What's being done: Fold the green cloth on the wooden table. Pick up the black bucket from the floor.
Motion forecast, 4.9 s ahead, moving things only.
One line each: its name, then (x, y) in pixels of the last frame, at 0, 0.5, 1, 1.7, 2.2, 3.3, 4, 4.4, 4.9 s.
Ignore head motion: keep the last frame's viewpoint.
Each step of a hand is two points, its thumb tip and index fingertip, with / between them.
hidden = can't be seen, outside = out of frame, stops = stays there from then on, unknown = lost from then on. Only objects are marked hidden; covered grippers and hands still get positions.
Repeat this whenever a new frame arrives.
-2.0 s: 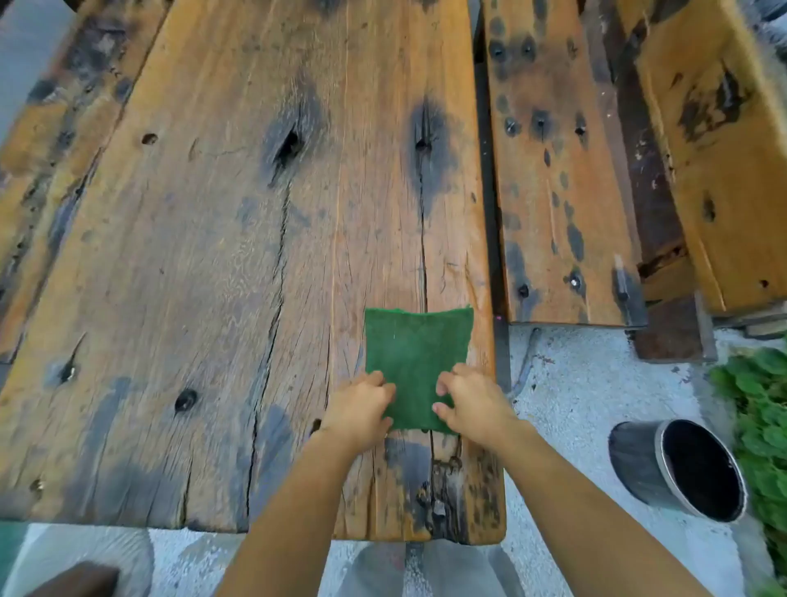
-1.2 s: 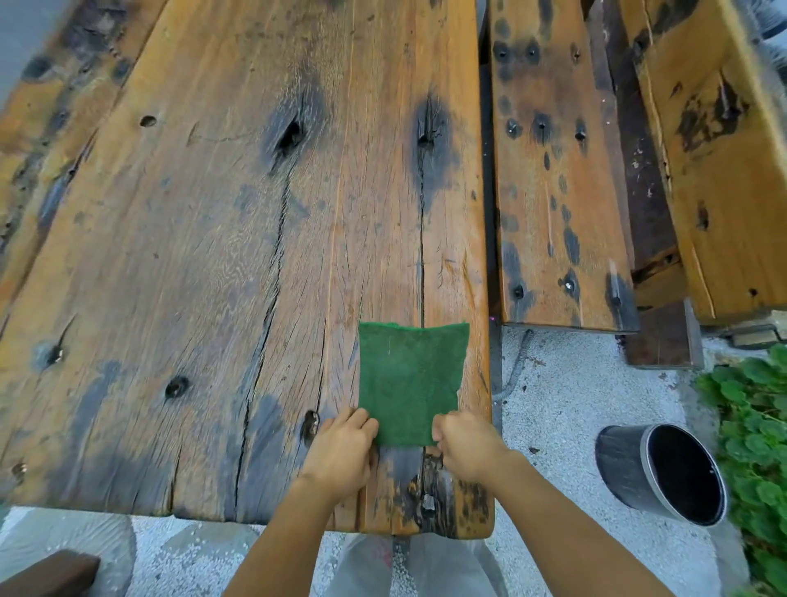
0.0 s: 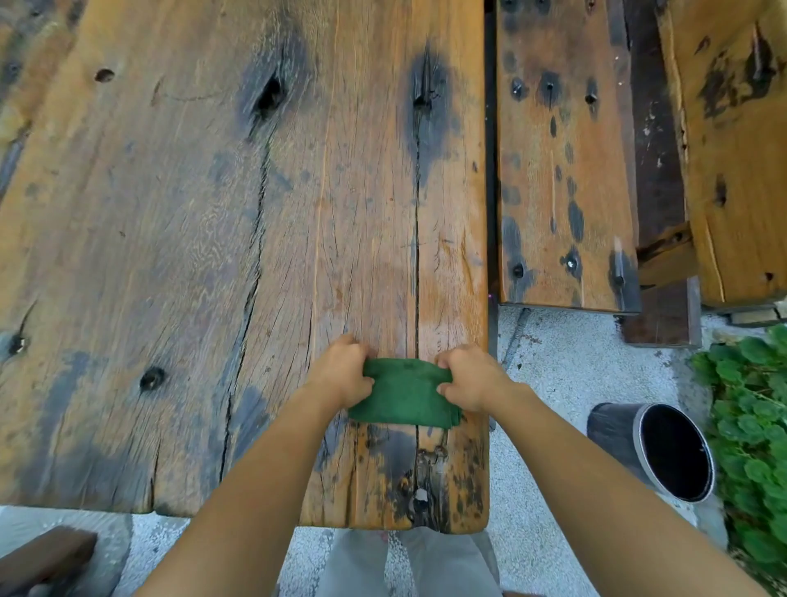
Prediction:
green cloth: (403, 393) (423, 343) (517, 360) (764, 506) outside outside (766, 592) (712, 533) (701, 524)
left hand: (366, 377)/(369, 351) (388, 325)/(387, 318) (487, 343)/(475, 297) outside outside outside (715, 514)/(713, 512) (672, 491)/(671, 485) (656, 470)/(648, 461)
right hand: (444, 386)/(447, 379) (469, 345)/(460, 336) (566, 367)/(553, 344) outside/(766, 471) outside outside (781, 591)/(771, 575) (725, 530)/(718, 519) (711, 520)/(706, 511)

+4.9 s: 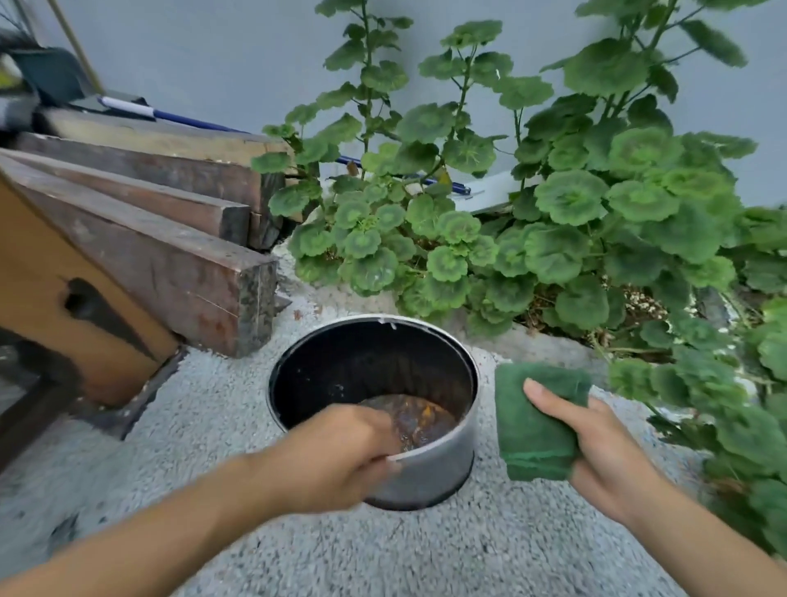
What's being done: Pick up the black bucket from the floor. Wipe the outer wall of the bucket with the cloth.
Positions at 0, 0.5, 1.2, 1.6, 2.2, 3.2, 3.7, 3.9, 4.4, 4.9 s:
green cloth: (539, 420) (472, 369) (441, 409) (452, 448) (421, 332) (421, 309) (414, 429) (419, 493) (387, 302) (392, 466)
black bucket with silver rim: (376, 412) (348, 416) (348, 401) (344, 400) (347, 411) (346, 406) (345, 402) (342, 404) (346, 412) (340, 408)
left hand: (399, 465)/(376, 472) (340, 321)/(334, 336) (342, 303)/(351, 307) (335, 301)/(347, 302) (335, 315)/(345, 321) (334, 311)/(344, 319) (333, 305)/(342, 311) (332, 305)/(340, 310) (330, 315)/(341, 315) (323, 312)/(336, 313)
right hand: (527, 394)/(510, 388) (452, 346)/(457, 335) (426, 404)/(422, 388) (436, 436)/(432, 420) (408, 325)/(405, 310) (410, 304)/(404, 287) (407, 443)/(387, 423) (428, 504)/(395, 484) (387, 313)/(372, 293) (418, 462)/(373, 457)

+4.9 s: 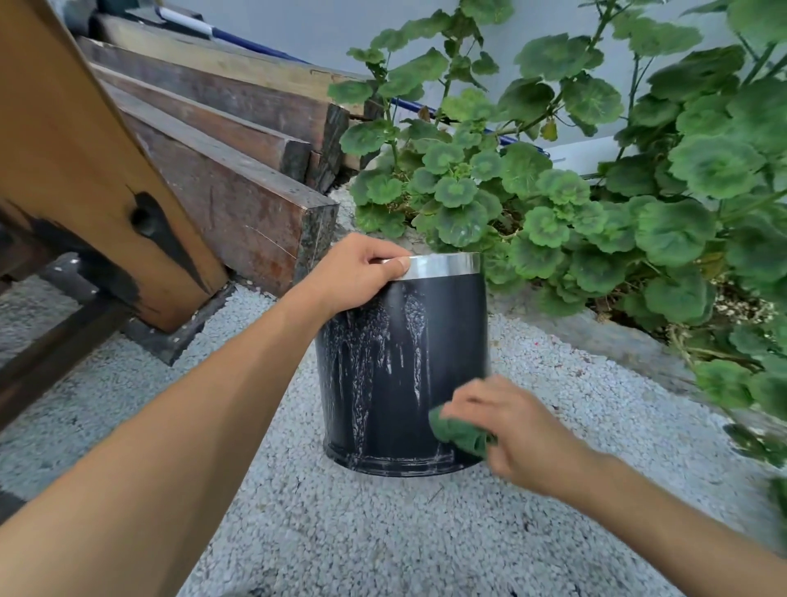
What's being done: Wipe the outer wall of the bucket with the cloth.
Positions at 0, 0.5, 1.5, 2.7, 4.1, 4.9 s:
green cloth: (460, 431) (472, 344) (451, 480) (447, 475) (438, 480) (451, 318)
black bucket with silver rim: (403, 364) (404, 368) (403, 369) (400, 361) (397, 365) (366, 394)
left hand: (406, 260)/(417, 263) (401, 262)/(411, 266) (393, 259)/(375, 284) (390, 255)/(380, 278) (351, 265)/(348, 289) (369, 280)/(343, 307)
right hand: (488, 431)/(440, 418) (454, 343)/(445, 324) (483, 473)/(435, 470) (463, 454)/(470, 486) (454, 459)/(464, 488) (451, 284)/(459, 288)

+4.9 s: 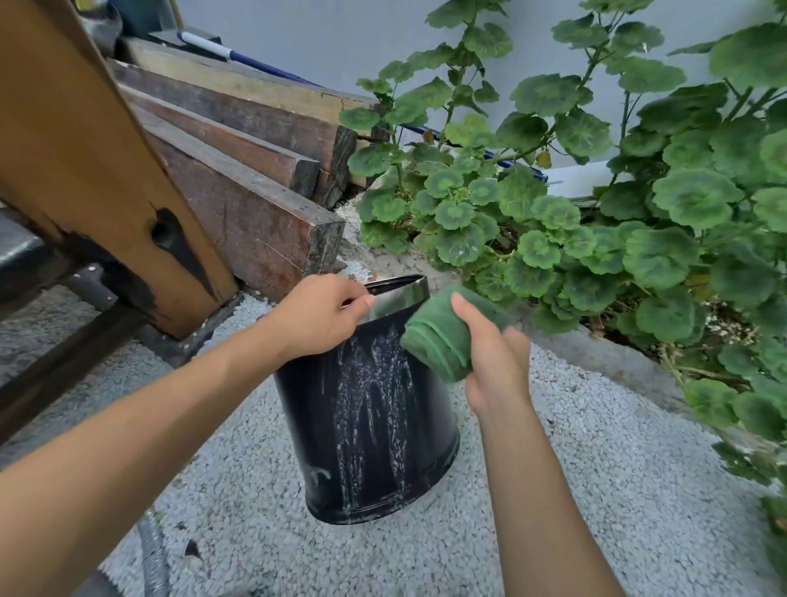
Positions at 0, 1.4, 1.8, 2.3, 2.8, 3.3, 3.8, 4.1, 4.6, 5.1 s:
green cloth: (448, 332) (432, 320) (445, 372) (450, 391) (437, 383) (460, 396) (439, 405) (472, 448) (405, 411) (441, 437)
black bucket with silver rim: (366, 402) (385, 389) (385, 387) (382, 389) (376, 388) (387, 392) (379, 394) (381, 395) (372, 392) (380, 392)
left hand: (371, 295)/(347, 320) (373, 277)/(355, 295) (373, 275)/(355, 293) (376, 275)/(360, 290) (368, 276)/(351, 290) (394, 278)/(381, 294) (387, 279)/(379, 298) (401, 284)/(392, 303) (397, 285)/(399, 294) (390, 282)/(384, 287)
right hand: (448, 301)/(456, 305) (424, 286)/(429, 293) (441, 344)/(449, 354) (446, 357)/(458, 363) (436, 351)/(446, 360) (464, 360)/(474, 372) (443, 368)/(453, 383) (475, 414)/(483, 426) (412, 374)/(423, 385) (451, 399)/(462, 415)

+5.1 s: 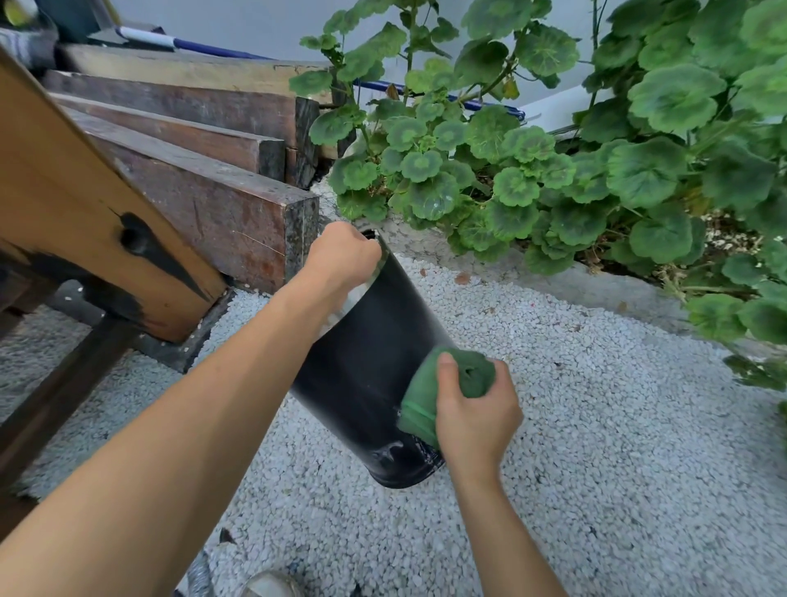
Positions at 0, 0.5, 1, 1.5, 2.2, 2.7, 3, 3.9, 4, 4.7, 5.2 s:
green cloth: (440, 394) (435, 424) (436, 397) (526, 301) (559, 292) (507, 289) (431, 280) (465, 420) (477, 395) (492, 378) (540, 316)
black bucket with silver rim: (374, 361) (370, 357) (374, 361) (407, 377) (412, 378) (376, 366) (381, 373) (364, 393) (378, 383) (380, 345) (439, 345)
left hand: (366, 248)/(359, 253) (350, 238)/(354, 247) (372, 242)/(370, 257) (448, 468)/(417, 455) (394, 394)/(365, 410) (360, 258)/(355, 275) (364, 268)/(359, 289) (393, 262)/(362, 285) (390, 254)/(355, 280) (353, 231)/(321, 257) (440, 223)/(413, 258)
right hand: (446, 356)/(458, 370) (441, 391)/(452, 396) (443, 357)/(453, 372) (523, 255)/(533, 253) (556, 245)/(559, 247) (502, 250)/(508, 250) (427, 243)/(432, 245) (447, 396)/(454, 396) (462, 366)/(470, 362) (477, 347)/(489, 345) (539, 274)/(546, 278)

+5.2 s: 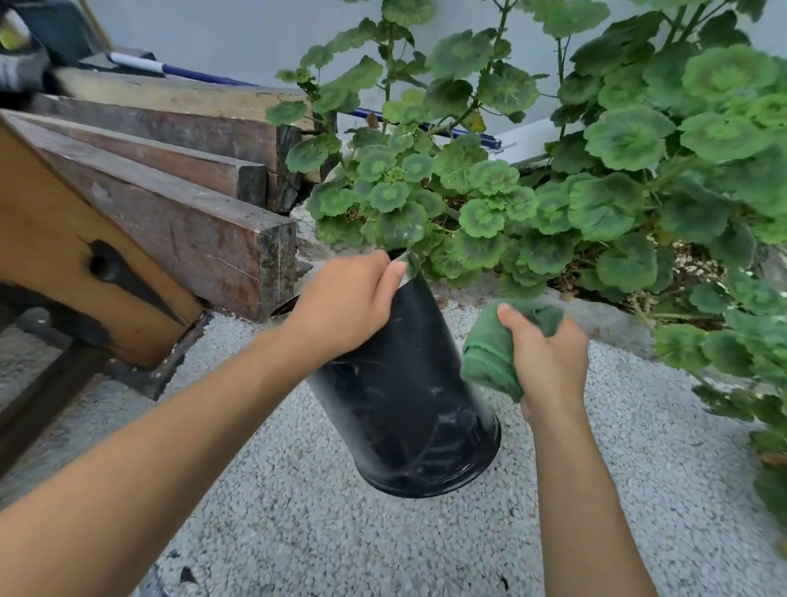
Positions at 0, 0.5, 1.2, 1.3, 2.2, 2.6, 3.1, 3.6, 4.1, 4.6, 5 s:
green cloth: (503, 348) (454, 278) (430, 318) (458, 344) (452, 351) (443, 344) (447, 379) (347, 316) (471, 360) (449, 352) (375, 339)
black bucket with silver rim: (397, 380) (381, 355) (366, 348) (366, 349) (361, 347) (356, 346) (361, 341) (365, 339) (366, 341) (340, 378) (339, 382)
left hand: (398, 259)/(371, 293) (364, 234)/(340, 273) (348, 286)/(345, 313) (323, 284)/(312, 313) (331, 286)/(316, 316) (346, 280)/(331, 312) (316, 265)/(304, 299) (318, 268)/(312, 301) (318, 278)/(302, 313) (324, 285)/(306, 312) (341, 287)/(324, 315)
right hand: (500, 307)/(510, 310) (449, 231)/(459, 234) (419, 281)/(431, 284) (446, 312)/(459, 311) (451, 317)/(466, 327) (440, 311)/(456, 315) (449, 352)/(463, 355) (344, 296)/(361, 293) (477, 333)/(488, 345) (460, 315)/(464, 321) (370, 301)/(382, 305)

